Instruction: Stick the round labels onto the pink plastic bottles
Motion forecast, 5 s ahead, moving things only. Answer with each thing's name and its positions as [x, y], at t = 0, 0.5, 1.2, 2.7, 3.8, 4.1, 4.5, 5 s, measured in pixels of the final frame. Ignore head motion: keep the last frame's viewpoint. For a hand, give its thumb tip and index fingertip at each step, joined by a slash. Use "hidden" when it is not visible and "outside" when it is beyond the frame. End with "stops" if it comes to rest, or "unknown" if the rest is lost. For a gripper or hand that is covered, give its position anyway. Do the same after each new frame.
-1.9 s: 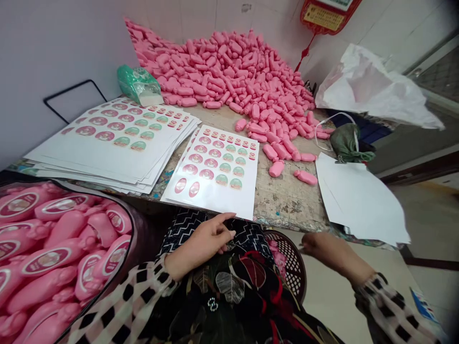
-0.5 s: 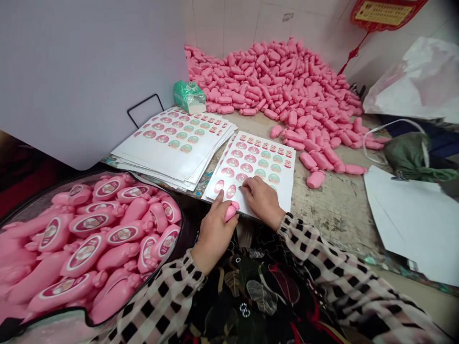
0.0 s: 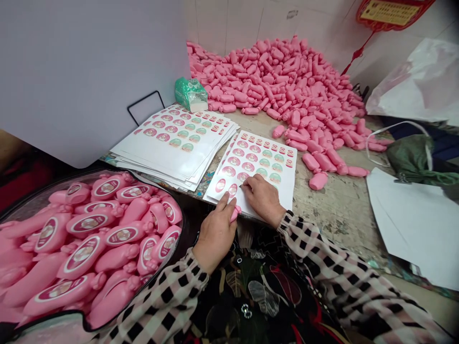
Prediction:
small pink plastic bottle: [234, 214] [235, 217] [236, 218] [238, 217] [233, 218] [239, 217] stops
oval pink label: [232, 191] [232, 191] [232, 191] [233, 192] [252, 196] [243, 220] [242, 222] [244, 225]
left hand: [233, 218]/[237, 200] [232, 223]/[238, 201] [231, 224]/[240, 201] [229, 224]/[240, 200] [234, 202]/[242, 200] [234, 198]/[249, 203] [237, 201]/[253, 206] [252, 218]/[253, 207]
right hand: [244, 186]/[244, 187] [244, 186]/[244, 188] [242, 193]/[241, 195] [239, 188]/[243, 193] [259, 197]/[264, 200] [252, 219]/[258, 220] [251, 223]/[256, 223] [251, 224]/[255, 224]

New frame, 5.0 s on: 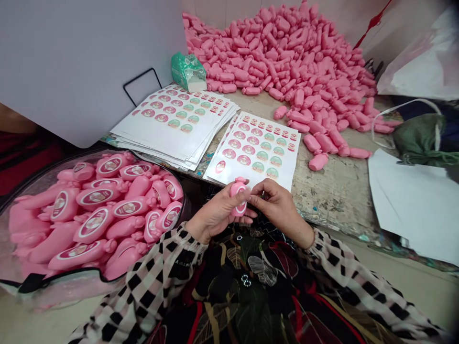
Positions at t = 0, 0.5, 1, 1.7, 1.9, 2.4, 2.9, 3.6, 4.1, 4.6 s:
small pink plastic bottle: [239, 197] [252, 202] [322, 223] hidden hidden hidden hidden hidden hidden hidden
small pink plastic bottle: [318, 161] [318, 161] [318, 161] [316, 162] [309, 160] [222, 193] [227, 191] [233, 195] stops
oval pink label: [241, 200] [253, 205] [324, 229] hidden hidden hidden hidden hidden hidden hidden
left hand: [248, 190]/[250, 183] [266, 219]/[260, 188] [274, 224]/[269, 200] [269, 218]/[266, 203] [261, 201]/[259, 191] [232, 180]/[230, 179] [225, 194]/[226, 175] [230, 197]/[234, 178] stops
right hand: [248, 197]/[252, 199] [256, 197]/[257, 197] [318, 220]/[316, 216] [317, 157]/[327, 154] [304, 159]/[311, 153] [241, 166]/[238, 167] [230, 159]/[231, 160] [242, 162]/[242, 164] [236, 161]/[237, 164] [236, 164]/[237, 166]

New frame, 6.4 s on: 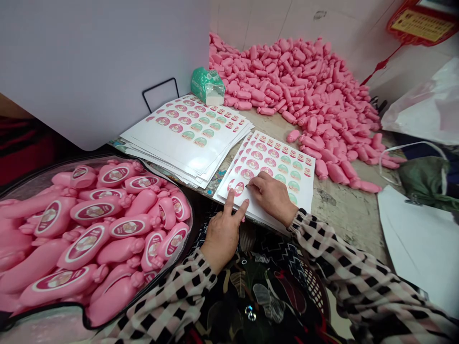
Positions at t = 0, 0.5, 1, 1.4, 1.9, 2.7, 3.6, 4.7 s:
small pink plastic bottle: hidden hidden hidden hidden hidden [244, 217] [276, 207] [276, 212]
oval pink label: [239, 189] [239, 189] [239, 189] [239, 189] [235, 190] [259, 198] [350, 244] [325, 237]
left hand: [235, 221]/[247, 202] [235, 221]/[247, 201] [235, 221]/[248, 200] [236, 222]/[249, 200] [236, 221]/[248, 199] [236, 222]/[248, 199] [281, 182]/[293, 190] [276, 181]/[292, 193]
right hand: [252, 186]/[250, 188] [249, 191]/[248, 194] [248, 193]/[247, 196] [247, 192]/[248, 195] [244, 190]/[250, 192] [261, 194]/[268, 196] [296, 215]/[300, 217] [287, 218]/[289, 217]

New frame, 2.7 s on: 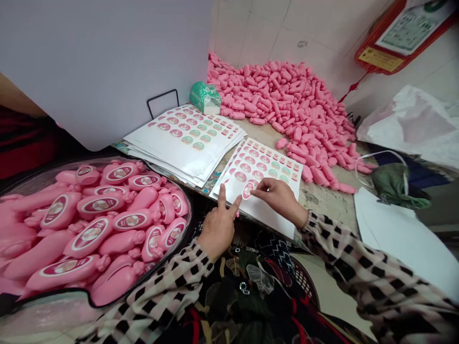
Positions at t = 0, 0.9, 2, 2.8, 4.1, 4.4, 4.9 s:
small pink plastic bottle: [237, 213] [264, 202] [264, 206] [286, 210] [349, 273] hidden hidden
oval pink label: [249, 189] [274, 203] [268, 208] [289, 214] [353, 279] hidden hidden
left hand: [230, 218]/[241, 197] [268, 180]/[279, 188] [264, 178]/[278, 190] [301, 222]/[291, 206] [308, 213]/[303, 211] [253, 170]/[247, 163] [241, 170]/[229, 162]
right hand: [252, 192]/[258, 194] [281, 206]/[284, 209] [273, 210]/[276, 211] [296, 220]/[295, 223] [348, 265]/[340, 261] [336, 272]/[330, 272] [305, 214]/[304, 211]

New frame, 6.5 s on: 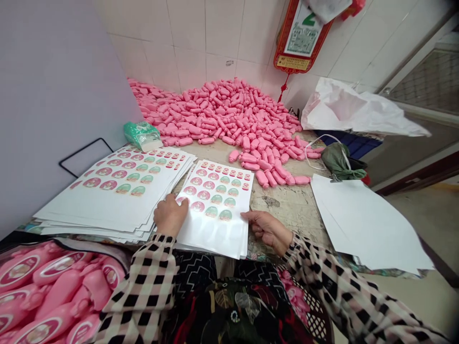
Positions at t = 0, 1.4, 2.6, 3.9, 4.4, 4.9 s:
small pink plastic bottle: [262, 179] [262, 179] [230, 234] [281, 212] [288, 214] [288, 214]
partly used white sticker sheet: [215, 203] [238, 207] [239, 205] [239, 205] [241, 206] [237, 204]
left hand: [186, 198]/[174, 198] [208, 213]/[202, 209] [245, 230]/[241, 225] [206, 236]/[201, 225] [206, 250]/[198, 230] [229, 236]/[225, 231]
right hand: [243, 215]/[247, 217] [270, 215]/[279, 220] [250, 224]/[247, 218] [289, 210]/[288, 208] [258, 258]/[246, 241] [255, 252]/[244, 245]

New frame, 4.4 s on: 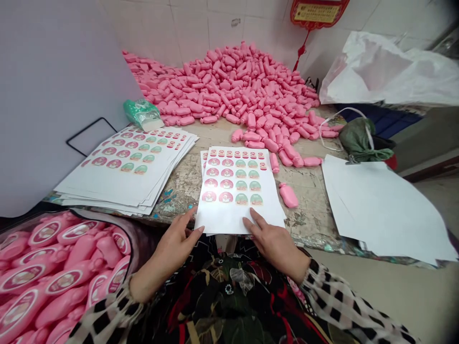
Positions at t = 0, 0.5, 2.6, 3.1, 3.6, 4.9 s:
small pink plastic bottle: [288, 196] [288, 196] [288, 196] [286, 194] [288, 195] [269, 210]
partly used white sticker sheet: [239, 186] [232, 183] [123, 159] [119, 152] [132, 158] [132, 158]
left hand: [201, 227]/[196, 208] [221, 214]/[220, 209] [79, 169]/[73, 170] [186, 154]/[180, 145] [257, 203]/[256, 194] [271, 219]/[268, 204]
right hand: [253, 237]/[243, 221] [250, 231]/[240, 224] [294, 231]/[286, 221] [288, 196]/[288, 191] [282, 198]/[280, 192] [283, 206]/[282, 208]

